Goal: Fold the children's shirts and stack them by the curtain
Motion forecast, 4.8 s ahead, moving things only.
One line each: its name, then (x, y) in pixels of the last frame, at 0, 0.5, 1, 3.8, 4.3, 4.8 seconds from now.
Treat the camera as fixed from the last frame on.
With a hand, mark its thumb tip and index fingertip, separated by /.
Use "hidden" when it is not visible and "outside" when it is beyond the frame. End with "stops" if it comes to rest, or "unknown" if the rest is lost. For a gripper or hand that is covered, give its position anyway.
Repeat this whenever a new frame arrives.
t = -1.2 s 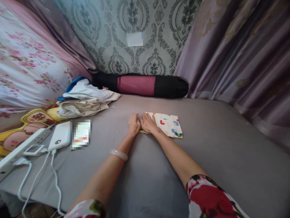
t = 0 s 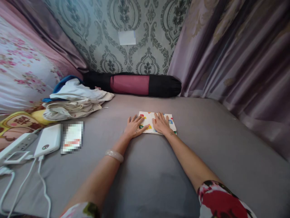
folded cream shirt with colorful print: (155, 123) (155, 123) (155, 123) (273, 156) (263, 156) (264, 156)
left hand: (148, 126)/(145, 118) (147, 126)/(145, 118) (146, 127)/(145, 119) (236, 151)/(233, 156) (235, 157)/(232, 160) (181, 130)/(179, 129)
right hand: (154, 119)/(155, 113) (157, 117)/(159, 113) (161, 119)/(164, 114) (286, 150)/(279, 149) (271, 148)/(273, 146) (256, 143)/(259, 141)

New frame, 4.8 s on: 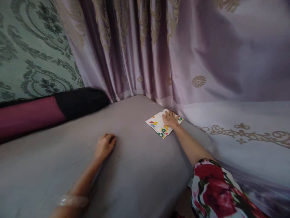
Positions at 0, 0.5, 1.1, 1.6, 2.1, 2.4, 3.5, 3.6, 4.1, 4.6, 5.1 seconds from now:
white long-sleeved baby shirt with bear print: outside outside outside outside outside outside outside outside outside (51, 144) (60, 150)
left hand: (115, 138)/(116, 137) (80, 154)/(77, 148) (80, 154)/(78, 148) (81, 153)/(80, 147) (80, 153)/(78, 147) (66, 154)/(68, 148) unknown
right hand: (164, 114)/(166, 111) (154, 117)/(155, 114) (151, 121)/(152, 116) (143, 126)/(145, 121) (119, 135)/(122, 129) (91, 151)/(94, 142) (90, 153)/(93, 143) (90, 153)/(92, 143) (91, 152)/(92, 143) (53, 146)/(54, 135) (61, 134)/(53, 134)

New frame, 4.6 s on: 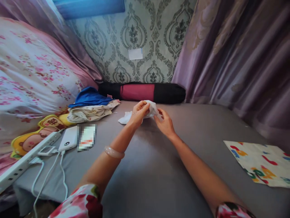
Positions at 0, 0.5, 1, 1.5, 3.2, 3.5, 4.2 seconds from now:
white long-sleeved baby shirt with bear print: (141, 113) (142, 119) (146, 117) (170, 121) (162, 95) (160, 107) (162, 98)
left hand: (151, 103)/(150, 106) (148, 127)/(145, 126) (151, 129)/(150, 128) (149, 115)/(148, 116) unknown
right hand: (156, 115)/(156, 109) (161, 111)/(157, 108) (171, 107)/(165, 103) (193, 109)/(189, 111) (181, 77)/(182, 83) (181, 85)/(183, 88) (184, 80)/(183, 85)

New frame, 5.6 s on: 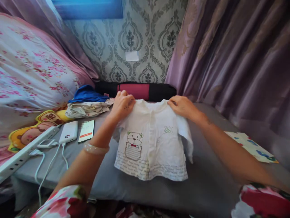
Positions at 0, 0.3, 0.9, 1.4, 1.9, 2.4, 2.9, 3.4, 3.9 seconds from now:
white long-sleeved baby shirt with bear print: (152, 139) (152, 138) (151, 132) (151, 127) (151, 128) (151, 128) (149, 125) stops
left hand: (136, 100)/(134, 101) (140, 112)/(140, 112) (141, 110)/(141, 110) (141, 108)/(141, 109) (145, 108)/(144, 109) (147, 108)/(146, 107) (164, 116)/(166, 115) (166, 117)/(166, 114) (170, 118)/(166, 113)
right hand: (168, 102)/(168, 104) (162, 113)/(163, 114) (160, 112)/(161, 113) (160, 109)/(160, 111) (158, 109)/(158, 110) (163, 105)/(162, 110) (170, 121)/(173, 123) (184, 116)/(185, 117) (189, 116)/(189, 116)

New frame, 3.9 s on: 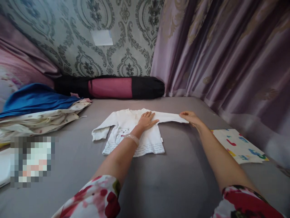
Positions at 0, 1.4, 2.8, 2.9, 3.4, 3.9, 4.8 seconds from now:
left hand: (158, 121)/(154, 113) (142, 131)/(142, 121) (87, 127)/(90, 124) (84, 127)/(91, 125) (83, 128)/(82, 127) (83, 120)/(84, 118) (84, 118)/(80, 116)
right hand: (179, 115)/(179, 115) (153, 117)/(154, 113) (114, 117)/(114, 114) (114, 118)/(114, 114) (113, 119)/(114, 114) (115, 115)/(116, 112) (124, 108)/(122, 106)

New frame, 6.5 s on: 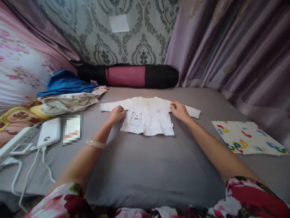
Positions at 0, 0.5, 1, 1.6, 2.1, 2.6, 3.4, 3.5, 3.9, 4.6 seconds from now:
left hand: (125, 111)/(124, 111) (125, 122)/(123, 126) (123, 125)/(120, 125) (139, 134)/(140, 128) (146, 130)/(142, 133) (147, 130)/(140, 135) (150, 132)/(151, 124) (150, 132)/(151, 125) (149, 132)/(150, 124) (123, 123)/(121, 121)
right hand: (172, 107)/(169, 104) (172, 126)/(173, 126) (174, 129)/(173, 125) (158, 135)/(156, 131) (152, 133)/(152, 134) (156, 127)/(157, 130) (156, 114)/(155, 109) (155, 115)/(155, 110) (154, 129)/(149, 121) (142, 124)/(139, 125)

